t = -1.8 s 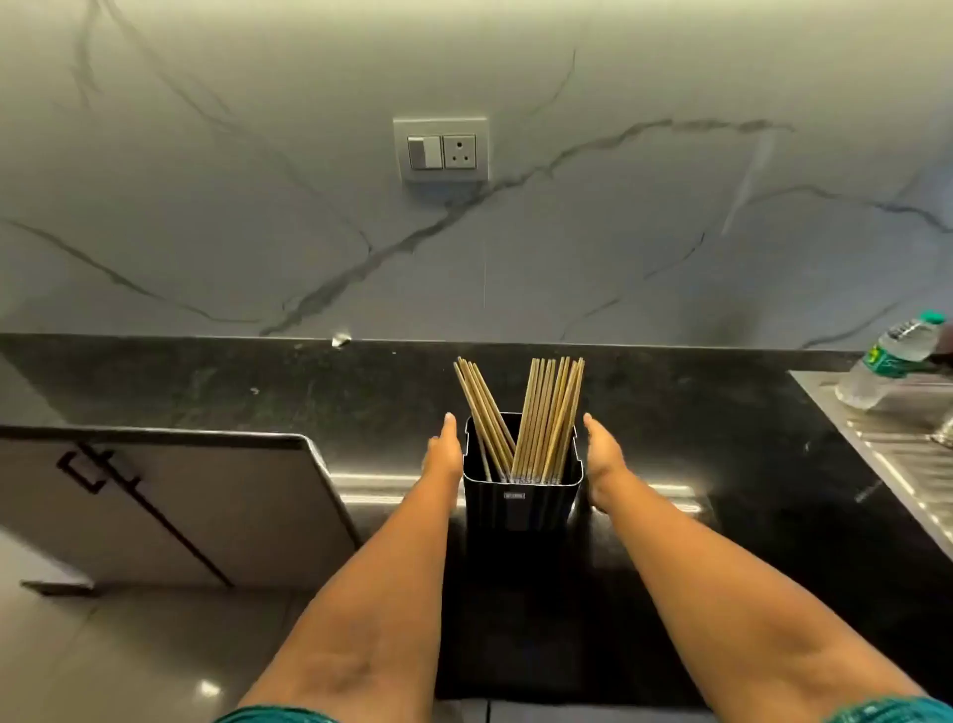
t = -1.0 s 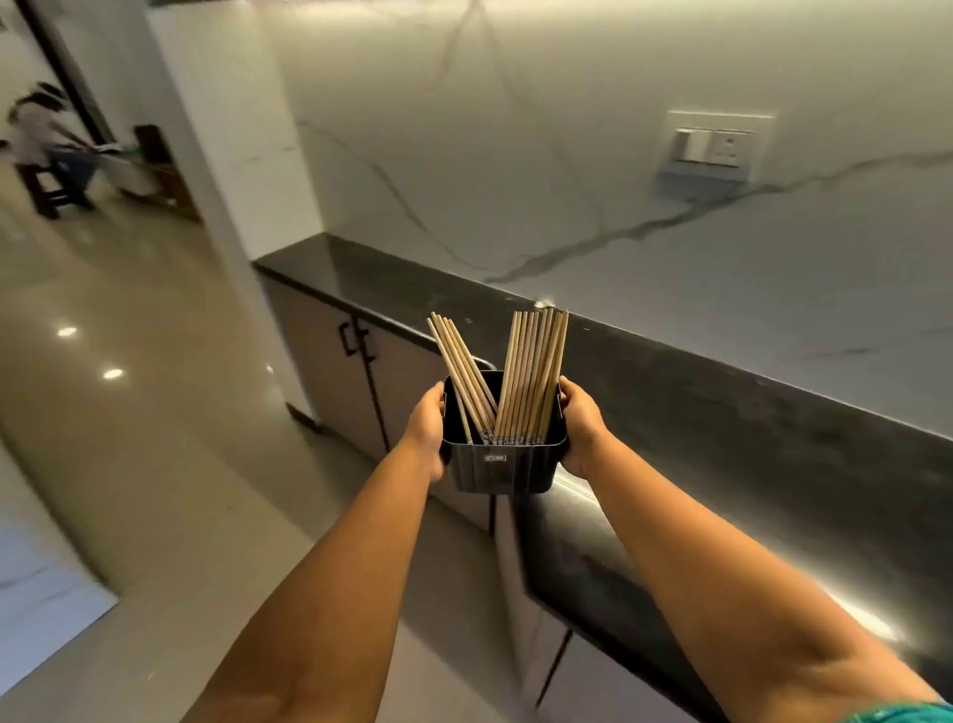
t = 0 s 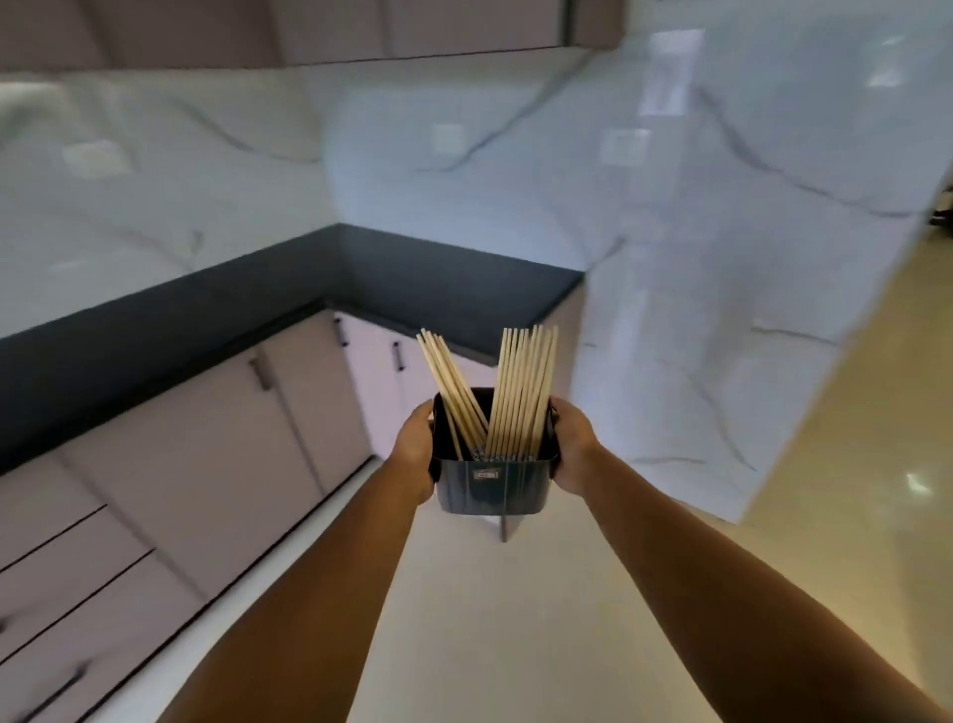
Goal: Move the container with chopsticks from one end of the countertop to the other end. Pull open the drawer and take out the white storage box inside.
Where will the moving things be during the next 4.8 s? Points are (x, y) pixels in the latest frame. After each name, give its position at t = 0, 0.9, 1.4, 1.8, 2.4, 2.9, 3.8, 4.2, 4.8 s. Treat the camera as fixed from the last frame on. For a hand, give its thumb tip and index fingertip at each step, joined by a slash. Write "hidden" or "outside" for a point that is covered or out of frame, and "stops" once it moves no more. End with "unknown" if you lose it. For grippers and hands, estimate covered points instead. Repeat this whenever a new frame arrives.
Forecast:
dark ribbed plastic container: (493, 467) outside outside outside outside stops
left hand: (438, 403)/(465, 417) outside outside outside outside outside outside outside outside
right hand: (547, 401)/(516, 416) outside outside outside outside outside outside outside outside

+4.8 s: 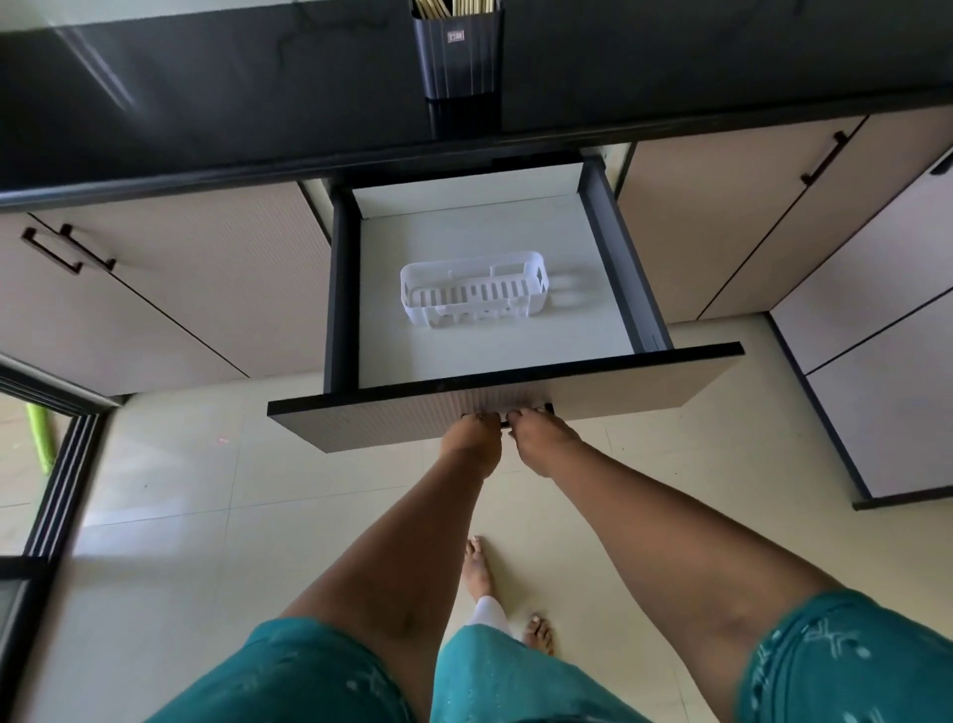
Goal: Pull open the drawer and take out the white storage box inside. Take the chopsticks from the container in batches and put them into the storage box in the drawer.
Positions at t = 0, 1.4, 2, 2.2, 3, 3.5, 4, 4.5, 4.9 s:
beige drawer with black handle: (488, 316) (476, 253) stops
bunch of wooden chopsticks: hidden hidden outside outside (425, 65) (451, 246) (471, 291) stops
left hand: (487, 431)/(488, 424) (452, 23)/(446, 17) outside outside (473, 79)/(483, 65) (433, 246)/(436, 243) (417, 283)/(394, 292) (406, 300)/(408, 311) (412, 288)/(406, 307)
right hand: (516, 427)/(512, 419) (476, 24)/(484, 16) outside outside (486, 89)/(474, 38) (508, 260)/(489, 251) (519, 283)/(497, 286) (496, 288)/(494, 301) (454, 289)/(452, 297)

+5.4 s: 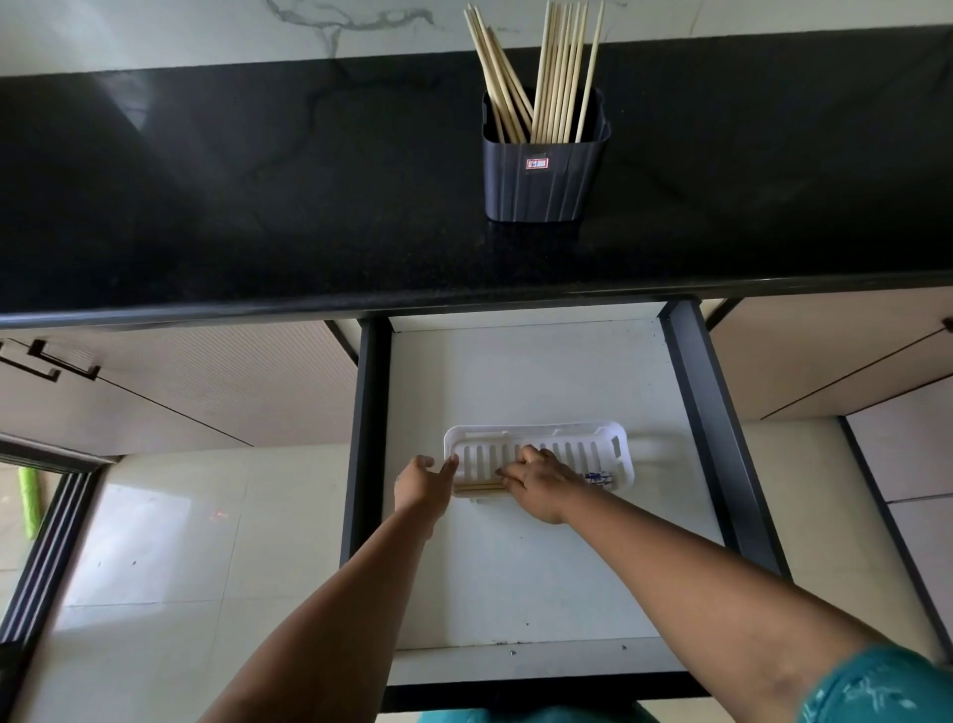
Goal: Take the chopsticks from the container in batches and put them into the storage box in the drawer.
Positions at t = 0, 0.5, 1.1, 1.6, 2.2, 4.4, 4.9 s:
bunch of wooden chopsticks: hidden hidden (580, 85) (568, 91) (568, 91) (492, 387) (527, 455)
left hand: (454, 455)/(432, 461) (502, 352)/(476, 338) (549, 63)/(519, 55) (535, 76)/(510, 64) (541, 92)/(512, 75) unknown
right hand: (505, 476)/(499, 471) (518, 373)/(517, 358) (581, 82)/(614, 48) (560, 63)/(581, 57) (554, 75)/(585, 62) (564, 422)/(552, 375) (605, 472)/(580, 448)

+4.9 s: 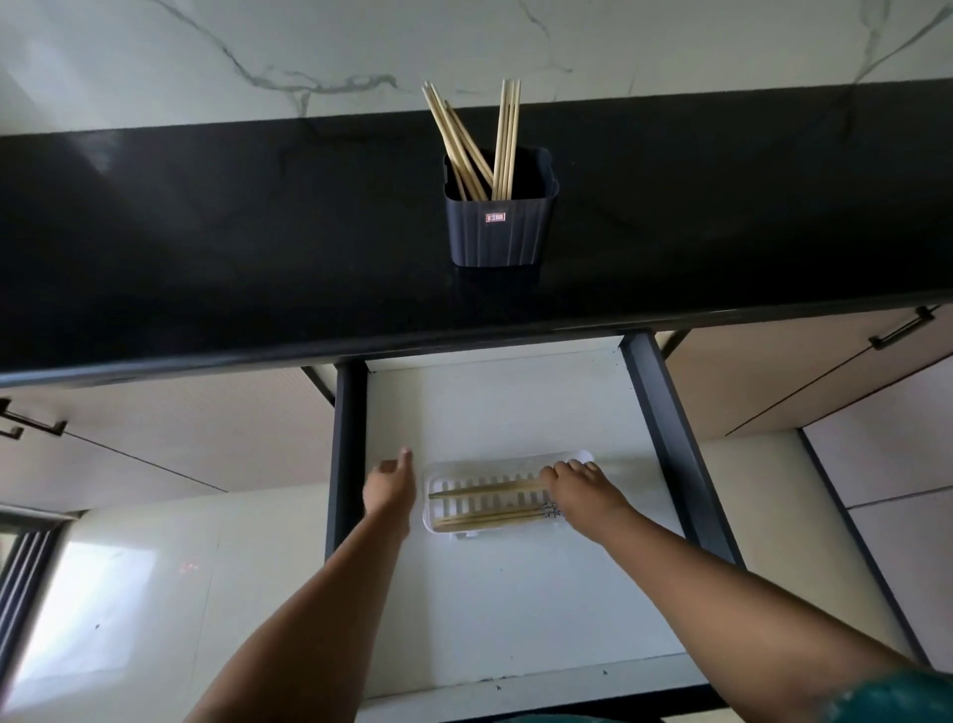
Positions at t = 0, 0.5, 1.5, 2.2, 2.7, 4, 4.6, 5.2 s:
bunch of wooden chopsticks: (506, 149) (506, 149) (506, 149) (507, 144) (503, 148) (519, 97) (480, 98) (445, 381)
left hand: (411, 456)/(419, 479) (421, 511)/(432, 514) (443, 468)/(420, 443) (469, 158)/(459, 139) (462, 177)/(466, 152) (492, 162)/(471, 114) (512, 168)/(520, 170) (492, 382)/(510, 377)
right hand: (578, 499)/(554, 477) (561, 490)/(531, 467) (529, 466)/(502, 455) (510, 155)/(512, 158) (492, 170)/(506, 170) (514, 92)/(514, 98) (482, 147)/(486, 130) (540, 429)/(528, 404)

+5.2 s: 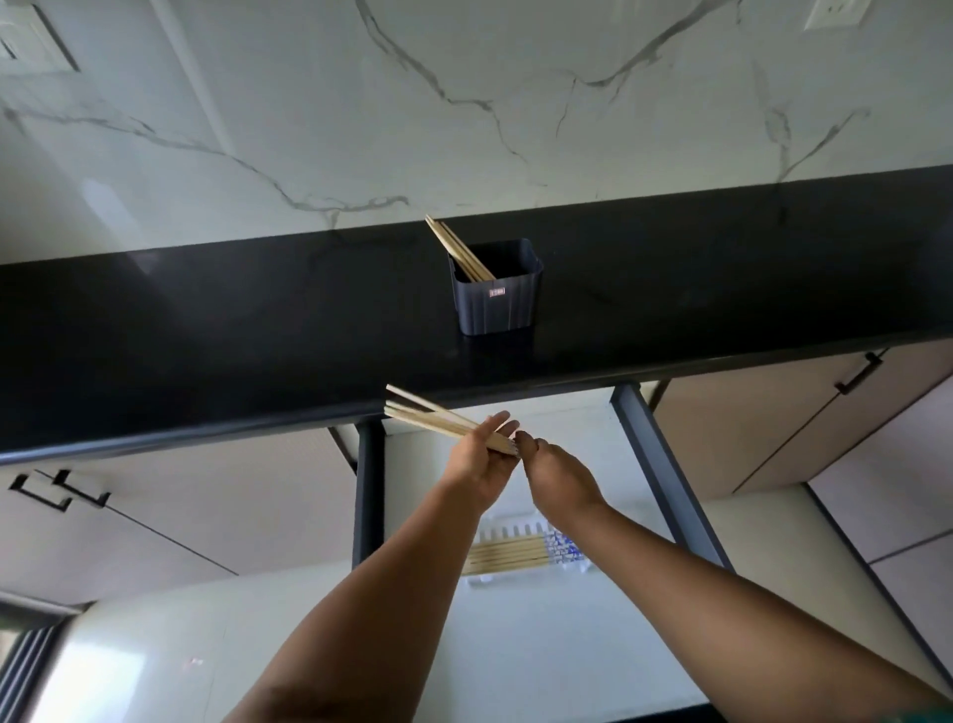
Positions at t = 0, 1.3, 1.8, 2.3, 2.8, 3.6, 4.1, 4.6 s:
bunch of wooden chopsticks: (457, 426) (512, 526) (511, 529) (510, 528) (510, 528) hidden hidden hidden
left hand: (497, 425)/(512, 421) (440, 550)/(445, 550) (441, 550)/(433, 537) (445, 544)/(426, 546) (451, 518)/(423, 507) (470, 268)/(462, 268) (440, 253)/(433, 242) (441, 259)/(430, 249)
right hand: (541, 465)/(529, 445) (551, 530)/(536, 514) (532, 539)/(541, 545) (533, 551)/(545, 566) (530, 517)/(532, 525) (483, 267)/(487, 279) (477, 268)/(485, 272) (476, 262)/(478, 260)

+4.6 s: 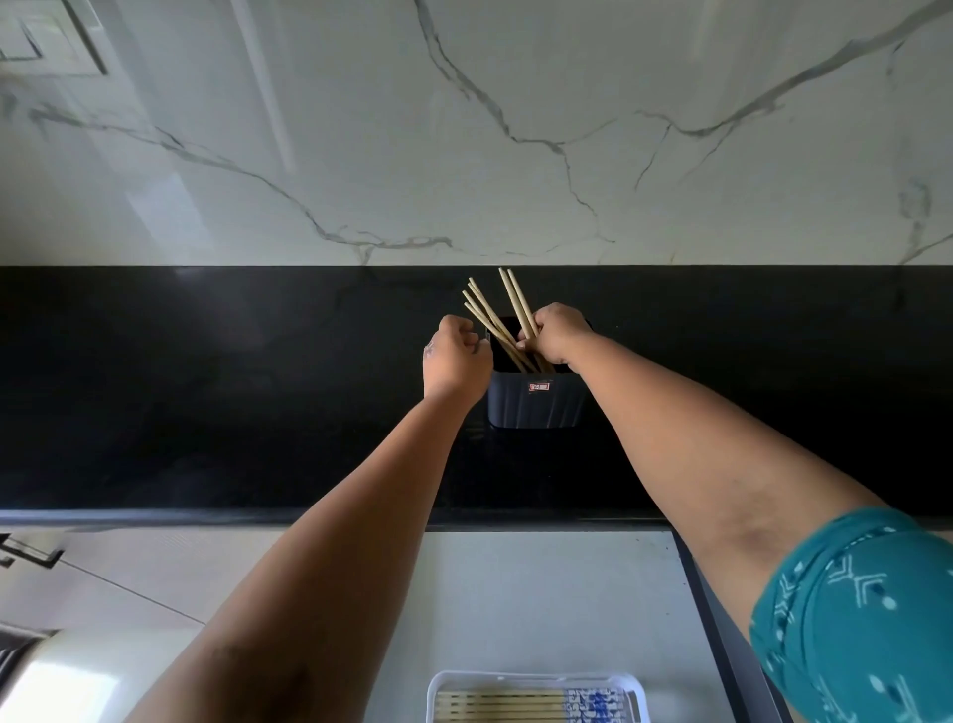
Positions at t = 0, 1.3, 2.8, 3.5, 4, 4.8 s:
bunch of wooden chopsticks: (526, 321) (625, 483) outside outside hidden hidden
left hand: (480, 343)/(467, 326) (513, 506)/(541, 523) outside (477, 637)/(461, 592) (508, 400)/(504, 405) (471, 339)/(427, 308)
right hand: (523, 344)/(525, 340) (616, 457)/(610, 451) outside (583, 657)/(566, 639) (522, 414)/(534, 406) (515, 361)/(517, 361)

